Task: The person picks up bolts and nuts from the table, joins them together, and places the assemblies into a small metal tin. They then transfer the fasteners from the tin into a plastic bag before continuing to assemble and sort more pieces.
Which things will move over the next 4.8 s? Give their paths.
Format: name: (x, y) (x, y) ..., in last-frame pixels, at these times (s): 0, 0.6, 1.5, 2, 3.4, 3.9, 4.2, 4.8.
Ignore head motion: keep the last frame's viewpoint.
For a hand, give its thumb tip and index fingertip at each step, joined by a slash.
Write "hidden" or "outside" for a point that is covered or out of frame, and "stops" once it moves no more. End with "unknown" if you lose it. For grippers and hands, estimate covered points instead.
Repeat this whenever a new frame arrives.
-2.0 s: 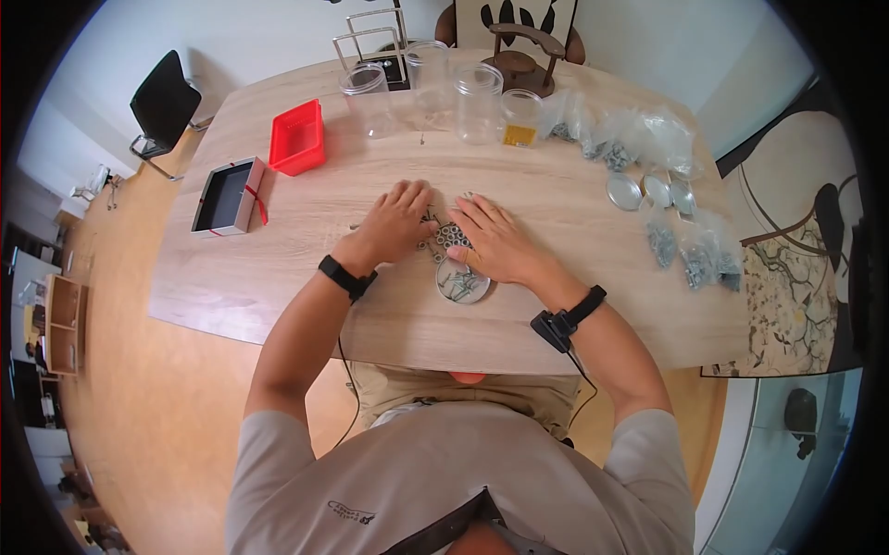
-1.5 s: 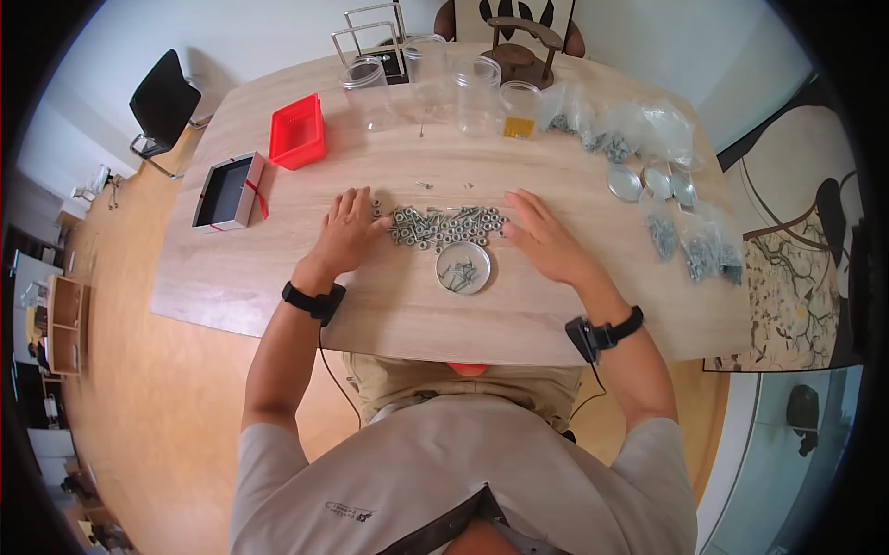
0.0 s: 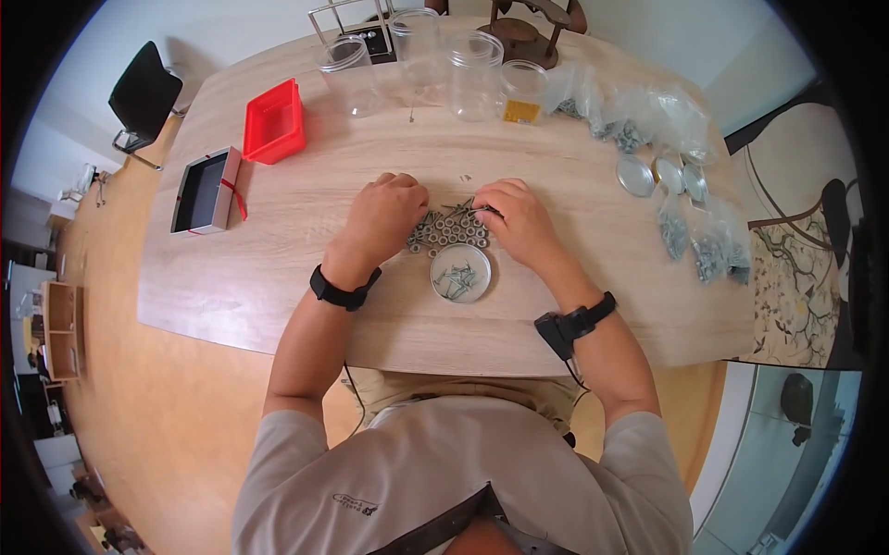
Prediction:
left hand: (423, 205)/(419, 205) (424, 216)/(422, 209) (405, 198)/(407, 188) (402, 195)/(403, 187) (444, 250)/(451, 238) (427, 218)/(431, 212) (419, 213)/(421, 207) (417, 209)/(414, 206)
right hand: (481, 215)/(476, 205) (471, 240)/(459, 222) (489, 202)/(485, 192) (479, 215)/(469, 199) (480, 211)/(473, 205) (462, 247)/(453, 239) (494, 206)/(485, 196) (489, 205)/(487, 196)

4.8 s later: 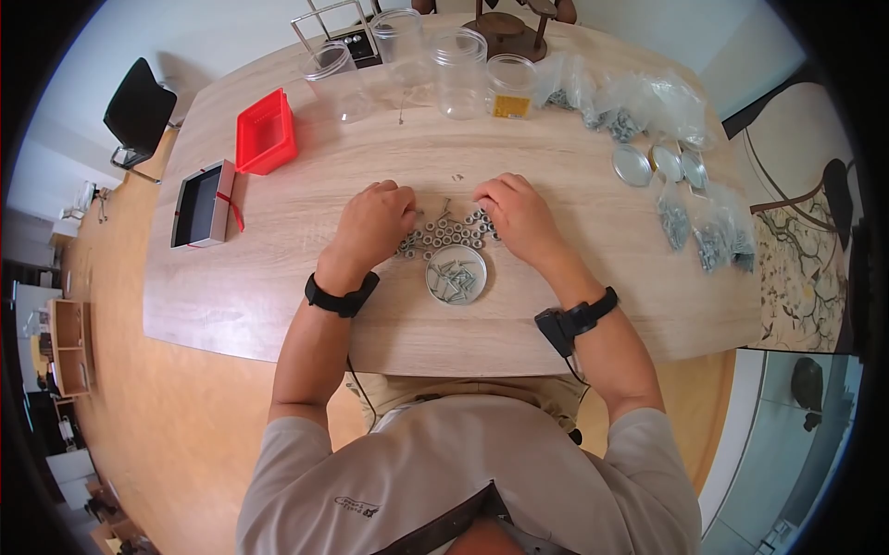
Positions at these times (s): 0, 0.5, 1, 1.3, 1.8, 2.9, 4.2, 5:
left hand: (409, 212)/(407, 209) (412, 211)/(407, 207) (431, 219)/(438, 202) (436, 206)/(440, 192) (436, 205)/(430, 203) (447, 254)/(451, 243) (389, 210)/(390, 206) (400, 223)/(398, 202)
right hand: (481, 204)/(479, 195) (467, 226)/(458, 213) (470, 226)/(460, 219) (468, 227)/(463, 223) (462, 263)/(452, 254) (489, 203)/(489, 197) (480, 216)/(476, 205) (473, 225)/(470, 206)

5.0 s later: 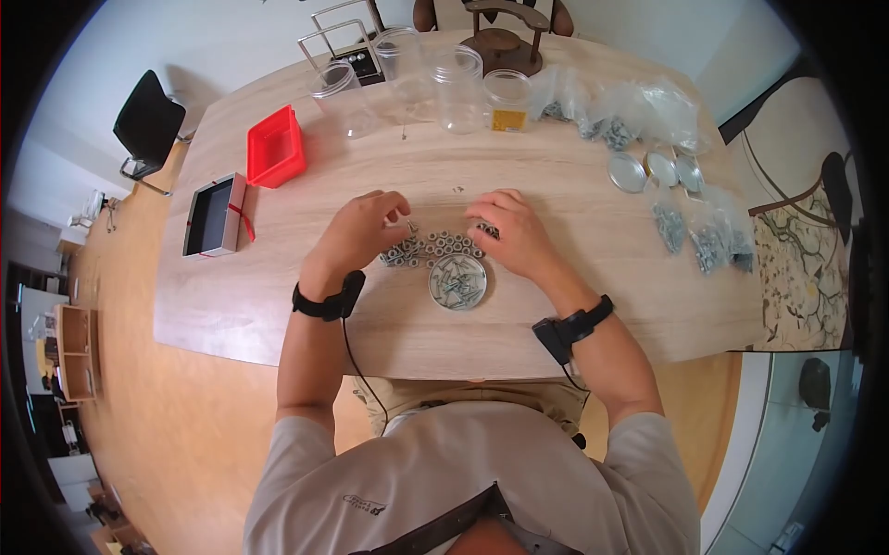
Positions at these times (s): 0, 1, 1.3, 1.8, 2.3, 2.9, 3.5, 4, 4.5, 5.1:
left hand: (404, 233)/(402, 213) (412, 225)/(410, 215) (430, 243)/(430, 225) (424, 251)/(418, 247) (421, 214)/(419, 210) (436, 252)/(430, 245) (407, 250)/(405, 217) (407, 222)/(409, 212) (423, 227)/(428, 216) (447, 262)/(454, 254)
right hand: (474, 234)/(470, 216) (460, 255)/(460, 230) (463, 248)/(461, 229) (466, 247)/(462, 230) (467, 244)/(462, 229) (465, 244)/(463, 229) (457, 267)/(449, 234) (467, 236)/(469, 213) (462, 244)/(456, 225) (467, 241)/(458, 225)

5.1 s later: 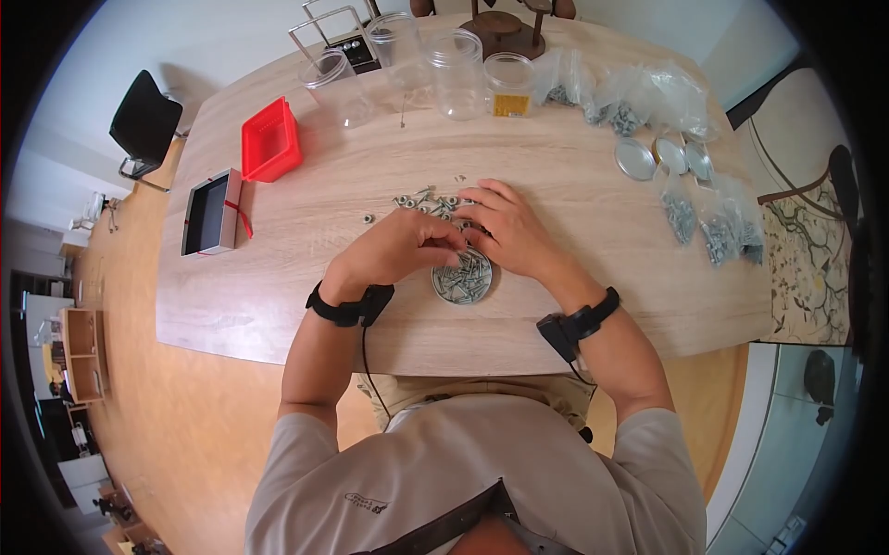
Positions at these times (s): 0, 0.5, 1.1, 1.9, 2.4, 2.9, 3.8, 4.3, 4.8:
left hand: (449, 256)/(456, 247) (419, 221)/(428, 201) (410, 219)/(413, 211) (456, 251)/(466, 245) (473, 262)/(485, 253) (430, 219)/(442, 198) (414, 224)/(419, 210) (416, 225)/(415, 217) (412, 218)/(406, 212)
right hand: (470, 233)/(460, 216) (466, 234)/(456, 213) (467, 232)/(459, 214) (471, 228)/(461, 215) (471, 230)/(461, 214) (469, 230)/(459, 215) (459, 206)/(459, 194) (459, 207)/(464, 198) (469, 202)/(475, 194)

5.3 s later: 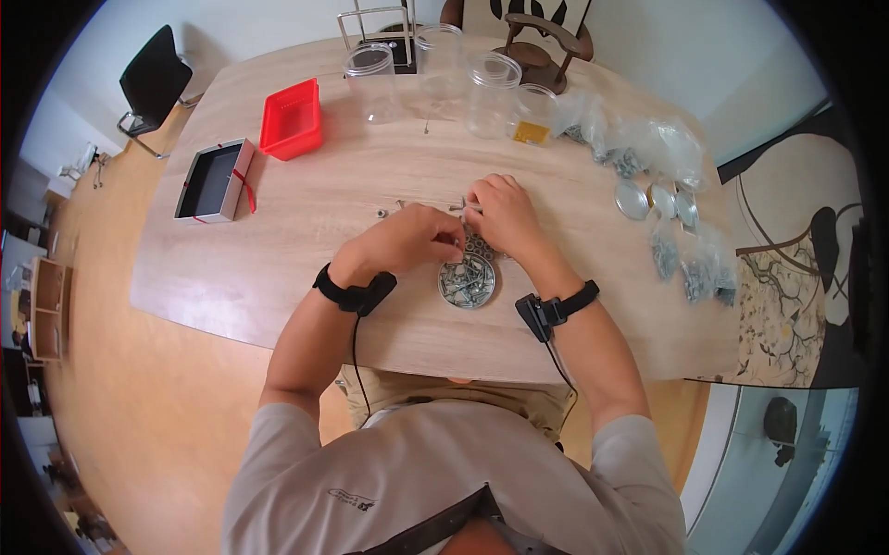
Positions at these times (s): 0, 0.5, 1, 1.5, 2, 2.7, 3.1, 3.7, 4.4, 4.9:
left hand: (454, 254)/(456, 246) (444, 221)/(455, 207) (436, 216)/(436, 210) (427, 204)/(425, 196) (427, 208)/(425, 204) (392, 188)/(386, 189) (396, 201)/(392, 198) (390, 226)/(390, 216) (410, 229)/(406, 220) (422, 225)/(424, 217)
right hand: (469, 212)/(471, 201) (476, 210)/(476, 209) (471, 233)/(464, 224) (469, 236)/(467, 226) (481, 238)/(482, 228) (460, 217)/(457, 217) (471, 260)/(472, 253) (433, 240)/(431, 237) (467, 279)/(465, 260) (468, 308)/(466, 261)

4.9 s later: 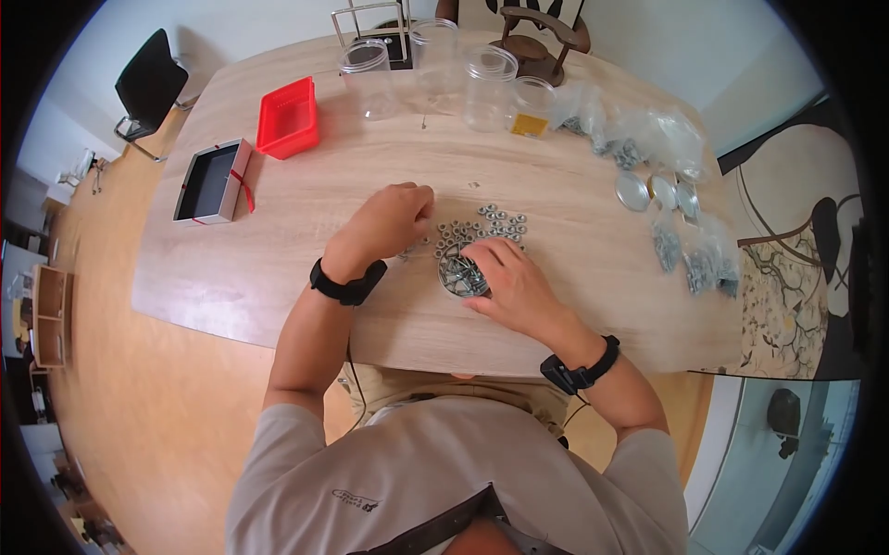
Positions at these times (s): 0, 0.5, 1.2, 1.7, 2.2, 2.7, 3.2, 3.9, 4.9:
left hand: (421, 220)/(423, 212) (399, 240)/(403, 214) (403, 227)/(406, 216) (397, 216)/(402, 211) (400, 219)/(394, 218) (398, 217)/(393, 216) (452, 254)/(451, 244) (396, 237)/(394, 230) (445, 269)/(446, 261)
right hand: (470, 302)/(466, 255) (467, 290)/(469, 250) (448, 216)/(449, 218) (450, 238)/(444, 228) (431, 232)/(429, 228) (431, 233)/(433, 226) (485, 246)/(483, 239) (457, 224)/(459, 223) (649, 213)/(653, 209)

